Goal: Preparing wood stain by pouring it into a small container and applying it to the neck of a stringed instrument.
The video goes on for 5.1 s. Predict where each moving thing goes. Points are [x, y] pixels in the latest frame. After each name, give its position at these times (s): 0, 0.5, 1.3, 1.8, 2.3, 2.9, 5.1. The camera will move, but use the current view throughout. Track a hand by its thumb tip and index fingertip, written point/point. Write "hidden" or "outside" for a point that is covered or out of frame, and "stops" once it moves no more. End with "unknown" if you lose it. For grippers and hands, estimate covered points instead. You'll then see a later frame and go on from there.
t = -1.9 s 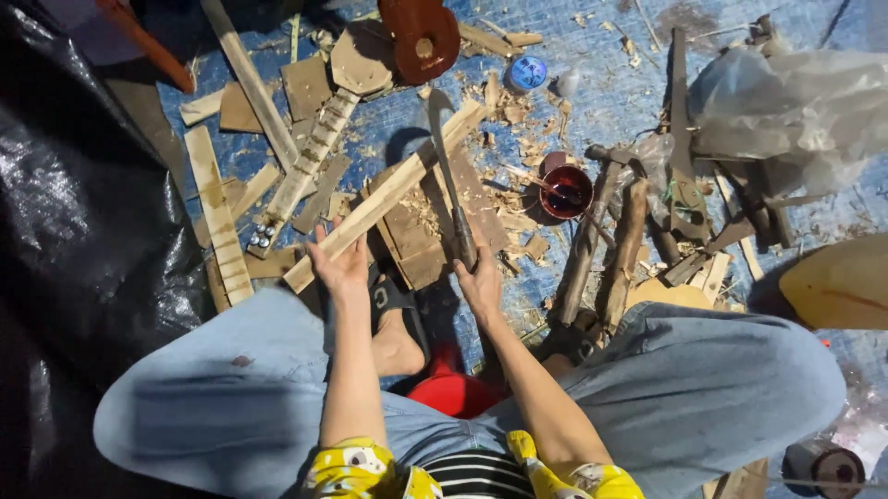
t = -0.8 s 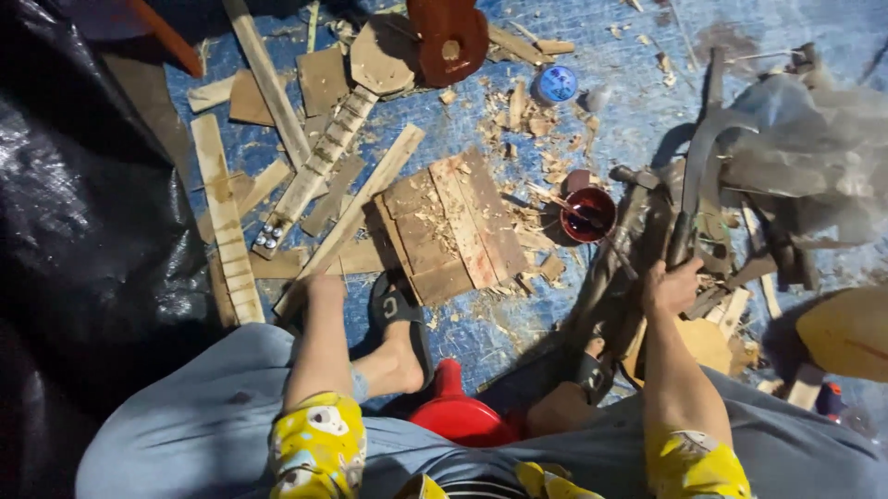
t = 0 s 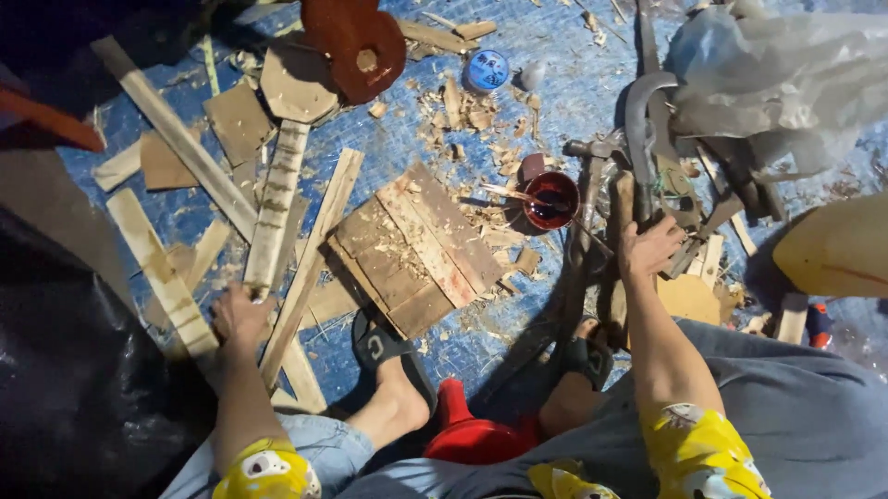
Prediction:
long curved machete: [641, 187] [639, 175] [635, 168] stops
unfinished wooden stringed instrument with octagonal body: [286, 164] [202, 165] [17, 279] [151, 303] [228, 317] [127, 423] [219, 323]
left hand: [274, 295]/[238, 289] [130, 278]/[85, 275] outside unknown
right hand: [635, 226]/[665, 222] [642, 206]/[665, 201] [589, 173]/[600, 161] [546, 176]/[497, 105] [488, 193]/[432, 175] [493, 196]/[403, 193] unknown

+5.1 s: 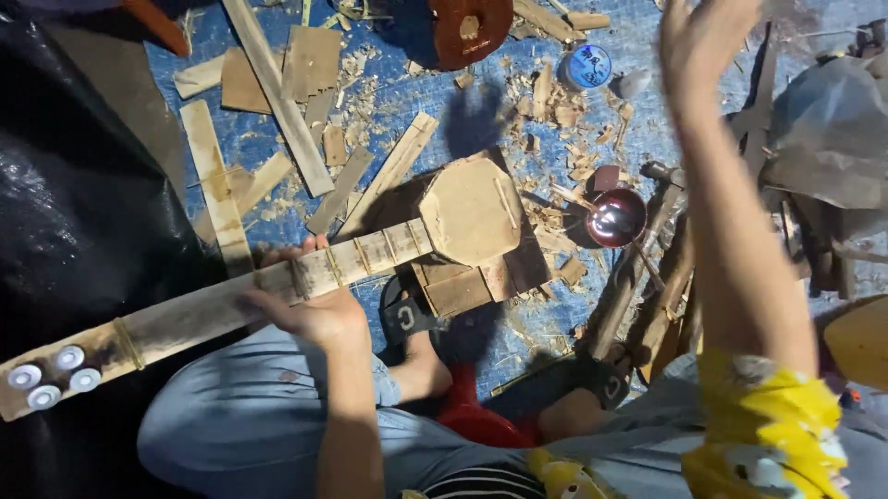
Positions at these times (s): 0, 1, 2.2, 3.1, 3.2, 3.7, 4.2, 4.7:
unfinished wooden stringed instrument with octagonal body: [326, 269] [330, 263] [334, 268] [343, 272] stops
small stained wooden stirring stick: [574, 198] [574, 198] [574, 198] hidden hidden hidden hidden [632, 244]
thin dark-handled brush: [647, 263] hidden hidden [656, 234] [655, 240] [653, 250] [665, 238] [672, 278]
left hand: [239, 293]/[273, 255] [247, 279]/[277, 250] [247, 295]/[283, 256] [269, 279]/[285, 262] stops

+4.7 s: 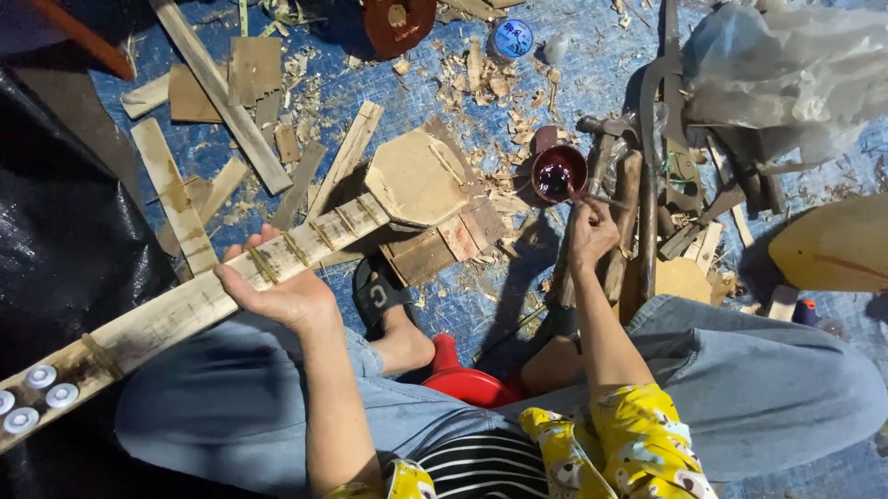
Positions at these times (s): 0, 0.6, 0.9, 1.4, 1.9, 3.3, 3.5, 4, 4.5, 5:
small stained wooden stirring stick: [572, 193] [570, 193] [567, 195] [568, 209] [570, 200] [559, 203] [563, 204] [560, 201] [548, 204] [556, 251]
left hand: [215, 266]/[230, 250] [217, 263]/[232, 241] [196, 262]/[211, 229] [187, 262]/[219, 230] [213, 251]/[231, 235] [211, 258]/[230, 239] [206, 263]/[225, 241] [205, 269]/[229, 234] [207, 269]/[229, 238] [181, 306]/[222, 273]
right hand: [585, 203]/[583, 198] [579, 209]/[581, 206] [570, 209]/[570, 205] [564, 225]/[565, 212] [557, 222]/[561, 200] [555, 224]/[553, 208] [562, 219]/[558, 204] [560, 220]/[556, 206] [548, 220]/[544, 204] [503, 192]/[499, 172]

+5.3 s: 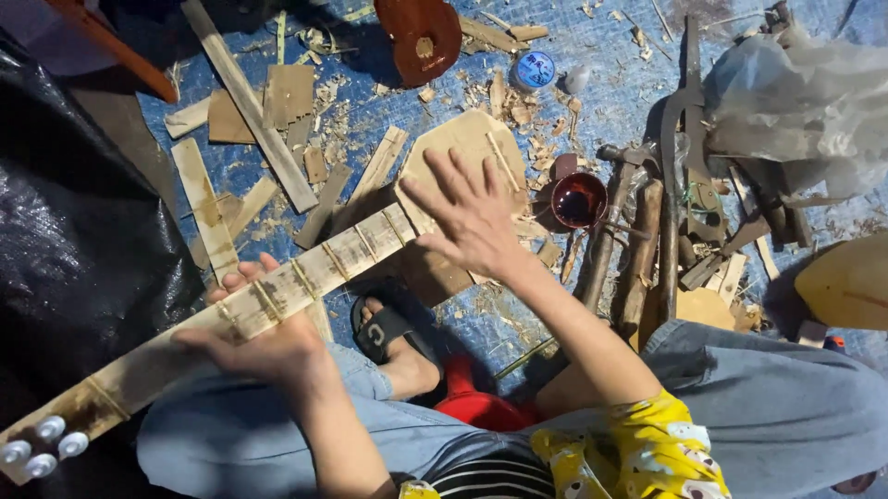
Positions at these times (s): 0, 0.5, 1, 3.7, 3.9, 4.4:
unfinished wooden stringed instrument with octagonal body: [305, 279] [310, 280] [283, 302] [151, 267] [215, 259] [330, 231]
left hand: [169, 333]/[217, 296] [153, 349]/[200, 304] [76, 414]/[132, 344] outside outside [155, 287]/[210, 237]
right hand: [414, 236]/[404, 180] [510, 141]/[498, 114] [400, 227]/[358, 149] [492, 153]/[480, 162] [471, 177]/[485, 158] [433, 189]/[428, 195]

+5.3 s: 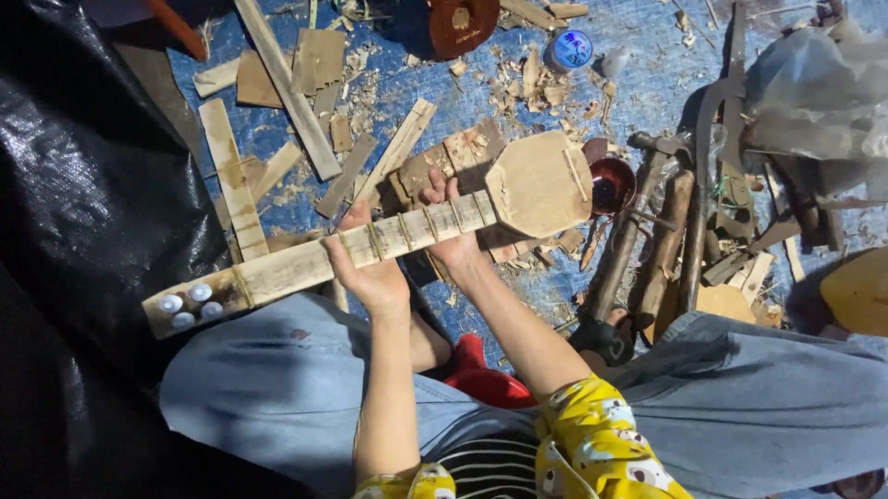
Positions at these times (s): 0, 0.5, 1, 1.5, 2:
unfinished wooden stringed instrument with octagonal body: [395, 236] [411, 237] stops
left hand: [320, 237]/[348, 217] [336, 252]/[363, 227] [371, 239]/[382, 224] [375, 233]/[405, 247] [376, 241]/[395, 248]
right hand: [459, 178]/[435, 169] [451, 186]/[431, 179] [437, 203]/[415, 193] [439, 199]/[416, 191] [404, 220]/[401, 223]

